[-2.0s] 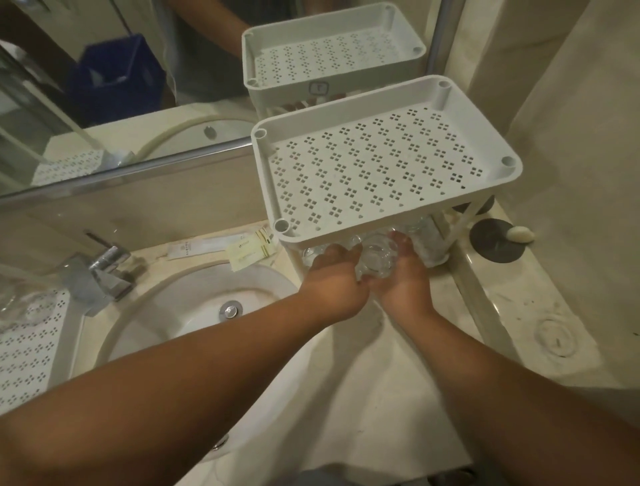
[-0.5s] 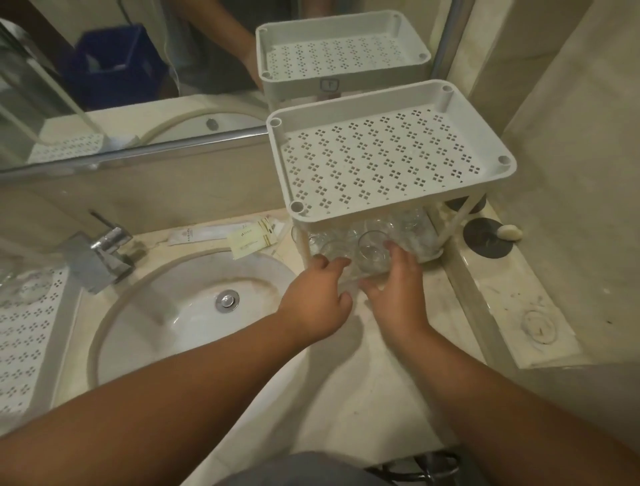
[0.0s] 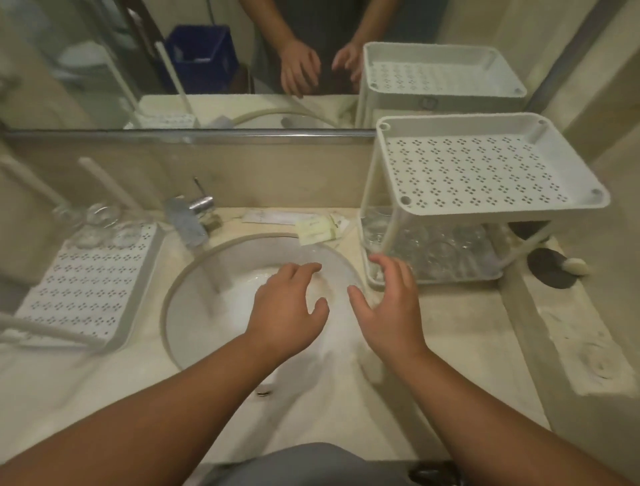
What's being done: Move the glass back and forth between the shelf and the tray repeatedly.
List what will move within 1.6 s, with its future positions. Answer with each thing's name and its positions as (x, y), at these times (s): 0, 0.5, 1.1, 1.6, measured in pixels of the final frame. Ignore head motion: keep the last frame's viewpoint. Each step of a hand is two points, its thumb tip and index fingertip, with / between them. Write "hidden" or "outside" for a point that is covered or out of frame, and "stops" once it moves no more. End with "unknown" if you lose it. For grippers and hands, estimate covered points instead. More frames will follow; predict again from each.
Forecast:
left hand: (322, 296)/(317, 262) (127, 264)/(111, 226) (23, 246)/(19, 227) (48, 258)/(52, 247)
right hand: (351, 289)/(368, 259) (165, 274)/(168, 229) (70, 239)/(64, 208) (94, 235)/(77, 202)

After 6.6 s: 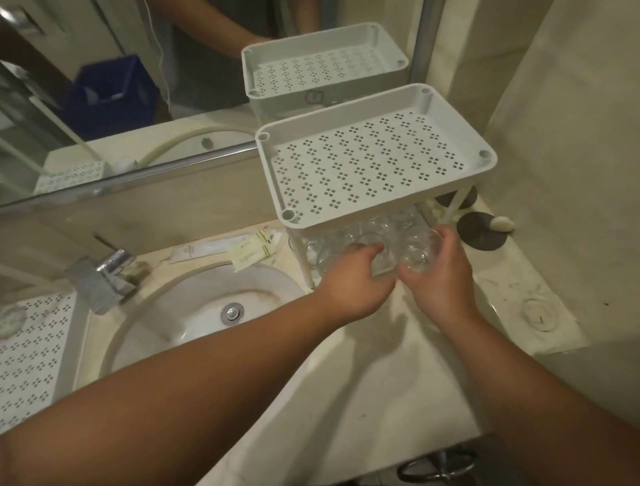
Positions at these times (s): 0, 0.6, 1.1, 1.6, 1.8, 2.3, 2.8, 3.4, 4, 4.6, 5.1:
clear drinking glass: (417, 248) (408, 234) (407, 233) (405, 233) (403, 237) (403, 237) (403, 237) hidden hidden hidden hidden
clear drinking glass: (8, 319) (8, 319) (8, 319) (8, 319) (8, 319) (8, 319) (8, 319) (8, 319) (8, 319) outside outside
left hand: (391, 274)/(380, 242) (366, 292)/(367, 257) (362, 294)/(368, 261) (361, 295)/(368, 264) (361, 296)/(367, 264) (344, 304)/(350, 276) (237, 339)/(241, 309) outside outside outside outside
right hand: (394, 265)/(431, 228) (391, 248)/(425, 213) (392, 248)/(425, 215) (397, 246)/(429, 211) (398, 248)/(425, 209) (384, 264)/(408, 241) (285, 315)/(291, 298) (39, 339)/(36, 314) outside outside outside

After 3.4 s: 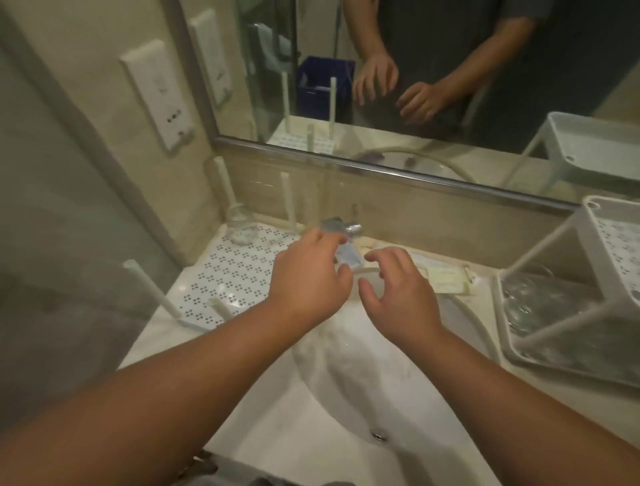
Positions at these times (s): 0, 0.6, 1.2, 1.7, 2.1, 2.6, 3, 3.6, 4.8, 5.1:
clear drinking glass: (241, 224) (241, 224) (237, 228) (235, 223) (219, 194) (229, 246) (220, 248) (229, 197) (461, 200) (590, 213)
left hand: (342, 262)/(344, 236) (234, 222)/(224, 200) (225, 237)/(216, 220) (214, 230)/(216, 233) (191, 193)/(235, 227) (182, 235)/(247, 260) (187, 226)/(223, 249) (172, 166)/(227, 182) (502, 222)/(467, 150) outside/(603, 167)
right hand: (362, 281)/(366, 260) (248, 239)/(235, 205) (229, 231)/(221, 211) (222, 222)/(215, 204) (186, 199)/(184, 172) (188, 259)/(176, 217) (186, 271)/(171, 224) (188, 253)/(202, 182) (441, 235)/(501, 164) (592, 248)/outside

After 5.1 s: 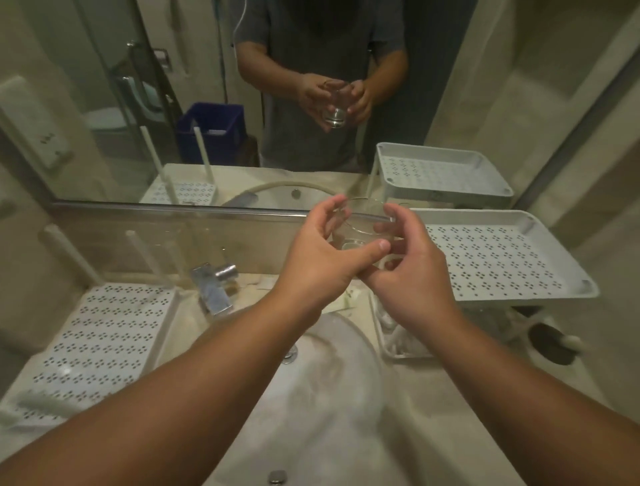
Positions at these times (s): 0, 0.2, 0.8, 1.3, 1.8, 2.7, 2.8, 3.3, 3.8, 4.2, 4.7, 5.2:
clear drinking glass: (360, 230) (416, 224) (443, 218) (429, 216) stops
left hand: (386, 246)/(351, 195) (444, 240)/(414, 198) (458, 230)/(425, 193) (439, 228)/(408, 192) (432, 232)/(397, 200) (418, 379)/(409, 339) (416, 383)/(408, 342) (430, 383)/(415, 350) (397, 354)/(389, 324) (385, 326)/(387, 288) (396, 329)/(398, 291) (401, 322)/(396, 288)
right hand: (347, 263)/(381, 201) (403, 254)/(436, 198) (438, 237)/(455, 196) (432, 234)/(445, 196) (434, 230)/(463, 193) (454, 386)/(460, 360) (453, 389)/(460, 363) (464, 385)/(459, 352) (429, 356)/(415, 317) (409, 344)/(401, 311) (409, 337)/(404, 315) (414, 343)/(404, 313)

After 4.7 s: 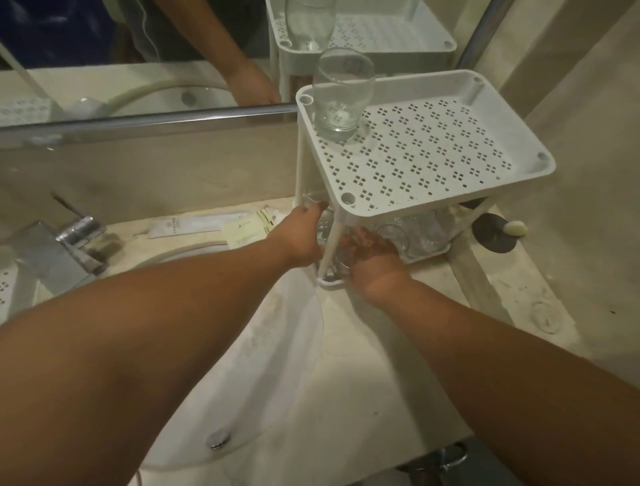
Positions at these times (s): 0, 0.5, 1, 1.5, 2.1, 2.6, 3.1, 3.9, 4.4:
clear drinking glass: (326, 224) (322, 222) (294, 223) (314, 261) (433, 161) (453, 139) (454, 147) stops
left hand: (329, 253)/(327, 206) (333, 244)/(323, 203) (309, 239)/(289, 197) (341, 281)/(309, 215) (477, 188)/(439, 66) (495, 147)/(457, 67) (483, 154)/(458, 76) (345, 300)/(344, 280) (330, 304)/(334, 294)
right hand: (343, 260)/(336, 234) (350, 265)/(335, 232) (336, 266)/(339, 227) (346, 280)/(351, 236) (420, 218)/(460, 118) (438, 180)/(473, 109) (472, 182)/(523, 138) (367, 280)/(347, 242) (348, 266)/(325, 248)

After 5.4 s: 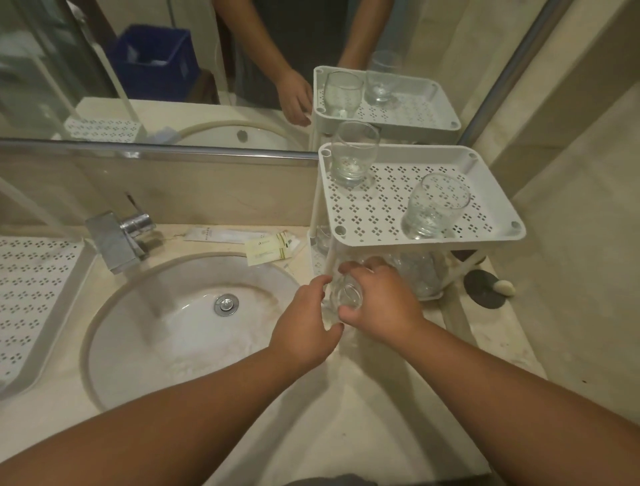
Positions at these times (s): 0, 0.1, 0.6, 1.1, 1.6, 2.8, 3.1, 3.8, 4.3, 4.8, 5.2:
clear drinking glass: (343, 296) (348, 294) (364, 270) (373, 190) (364, 199) (367, 206) stops
left hand: (342, 321)/(330, 274) (352, 328)/(336, 274) (384, 314)/(345, 247) (388, 226)/(353, 168) (378, 222)/(350, 170) (351, 322)/(345, 296) (368, 315)/(367, 281) (363, 299)/(358, 265) (363, 310)/(361, 276) (360, 306)/(359, 266) (387, 318)/(380, 265)
right hand: (341, 308)/(339, 269) (341, 309)/(341, 268) (348, 284)/(345, 225) (359, 199)/(359, 140) (354, 207)/(350, 162) (384, 307)/(377, 274) (384, 296)/(381, 254) (374, 289)/(385, 259) (369, 298)/(382, 259) (370, 290)/(392, 257) (383, 298)/(407, 258)

